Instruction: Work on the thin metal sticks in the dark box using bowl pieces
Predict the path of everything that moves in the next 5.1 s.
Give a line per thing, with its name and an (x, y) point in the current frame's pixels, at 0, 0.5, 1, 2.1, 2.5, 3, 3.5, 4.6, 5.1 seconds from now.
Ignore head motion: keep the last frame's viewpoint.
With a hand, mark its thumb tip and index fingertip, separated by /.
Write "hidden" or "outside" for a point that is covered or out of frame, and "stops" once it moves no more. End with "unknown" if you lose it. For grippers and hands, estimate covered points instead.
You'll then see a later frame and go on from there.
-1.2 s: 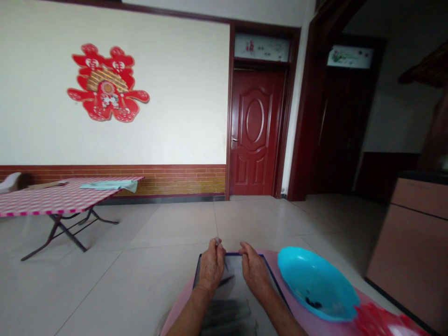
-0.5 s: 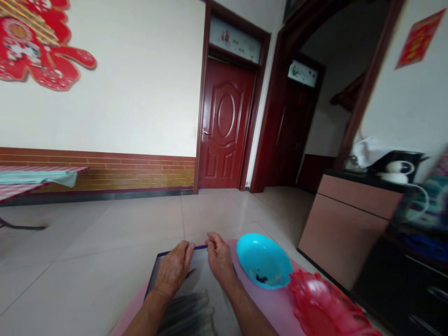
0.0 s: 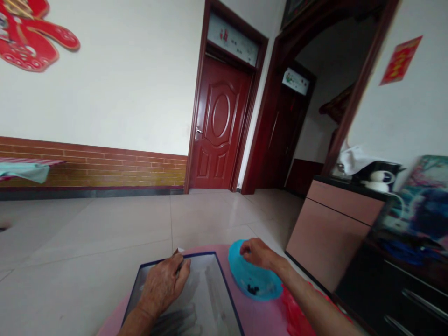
left hand: (187, 261)/(184, 270) (185, 260)/(188, 253) (183, 262)/(192, 248) (180, 262)/(188, 252) (179, 260)/(183, 259) (185, 262)/(190, 260) (180, 263)/(186, 255) (179, 267)/(187, 260) (179, 267)/(186, 260)
right hand: (247, 257)/(239, 258) (260, 285)/(259, 291) (218, 245)/(216, 244) (188, 254)/(187, 250) (187, 254)/(186, 250) (192, 253)/(191, 263) (193, 253)/(189, 261) (188, 255)/(184, 264) (189, 257)/(187, 269)

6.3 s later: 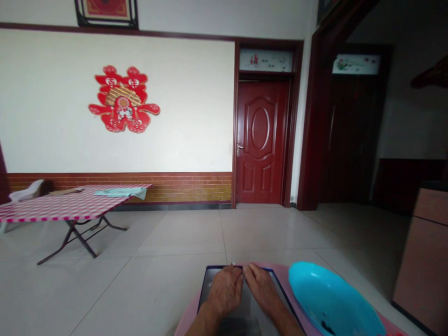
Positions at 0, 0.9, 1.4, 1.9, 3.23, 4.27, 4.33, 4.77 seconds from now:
translucent pen barrel: (241, 268) (239, 267) (226, 252) (230, 253) (244, 269) stops
left hand: (241, 276)/(245, 276) (241, 275)/(246, 276) (234, 259)/(233, 257) (228, 261)/(227, 252) (240, 273)/(245, 265) stops
right hand: (246, 267)/(244, 278) (247, 266)/(246, 290) (249, 258)/(243, 271) (244, 274)/(241, 284) unknown

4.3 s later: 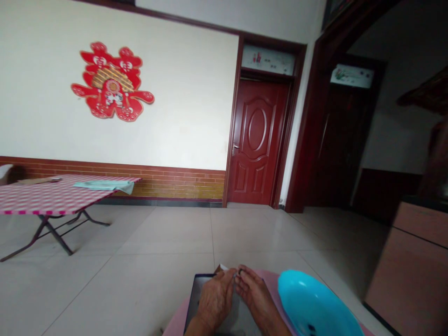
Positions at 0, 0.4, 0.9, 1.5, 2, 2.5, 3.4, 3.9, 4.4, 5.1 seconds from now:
left hand: (230, 281)/(237, 270) (231, 281)/(238, 270) (230, 282)/(238, 274) (230, 283)/(235, 272) (230, 284)/(236, 274) (232, 284)/(237, 274) (234, 283)/(240, 278) (237, 280)/(235, 297) (240, 277)/(241, 294) (237, 275)/(234, 298)
right hand: (241, 271)/(240, 267) (238, 274)/(236, 269) (237, 277)/(233, 274) (292, 291)/(291, 293) (310, 329)/(311, 329) (272, 279)/(271, 276) (244, 273)/(241, 273) (241, 272)/(238, 266) (246, 272)/(240, 268) (240, 273)/(237, 271)

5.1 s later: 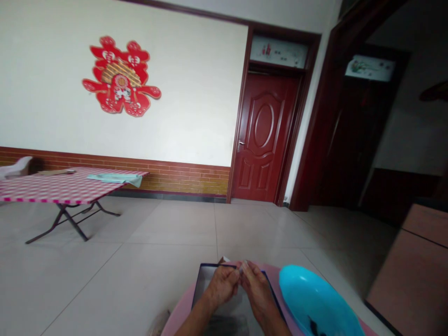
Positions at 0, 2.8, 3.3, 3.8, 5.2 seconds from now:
translucent pen barrel: (239, 272) (233, 278) (209, 252) (209, 251) (216, 253)
left hand: (240, 267)/(237, 287) (234, 270)/(234, 280) (211, 253)/(213, 250) (211, 252)/(212, 248) (218, 257)/(218, 249)
right hand: (244, 265)/(240, 264) (242, 284)/(234, 277) (231, 303)/(222, 303) unknown

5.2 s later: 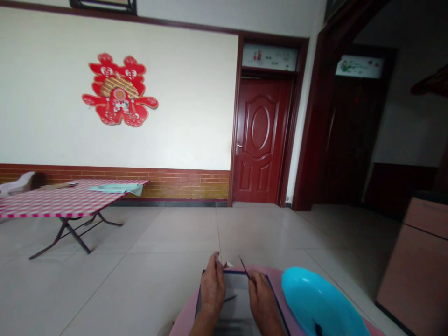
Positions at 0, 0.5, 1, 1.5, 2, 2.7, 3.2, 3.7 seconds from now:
translucent pen barrel: (217, 259) (232, 268) (233, 269) (239, 274) (235, 273) (230, 271) hidden hidden
thin metal-tipped stick: (244, 267) (254, 259) (247, 269) (249, 274) hidden hidden hidden hidden
left hand: (219, 263)/(219, 255) (234, 274)/(236, 263) (233, 273)/(237, 270) (237, 280)/(244, 275) (243, 284)/(248, 280) (228, 274)/(232, 263) (224, 269)/(226, 260) (224, 268)/(224, 259)
right hand: (252, 282)/(245, 277) (254, 274)/(252, 265) (262, 271)/(255, 268) (264, 270)/(255, 278) (258, 272)/(256, 268) (251, 304)/(240, 299) unknown

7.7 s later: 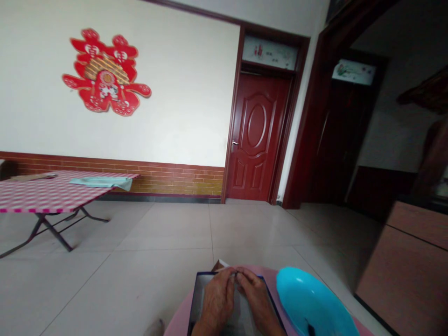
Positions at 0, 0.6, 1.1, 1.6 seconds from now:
left hand: (231, 279)/(237, 270) (232, 280)/(238, 271) (232, 282)/(236, 280) (233, 281)/(239, 277)
right hand: (238, 275)/(234, 271) (238, 275)/(233, 272) (238, 278)/(233, 274) (239, 274)/(237, 285)

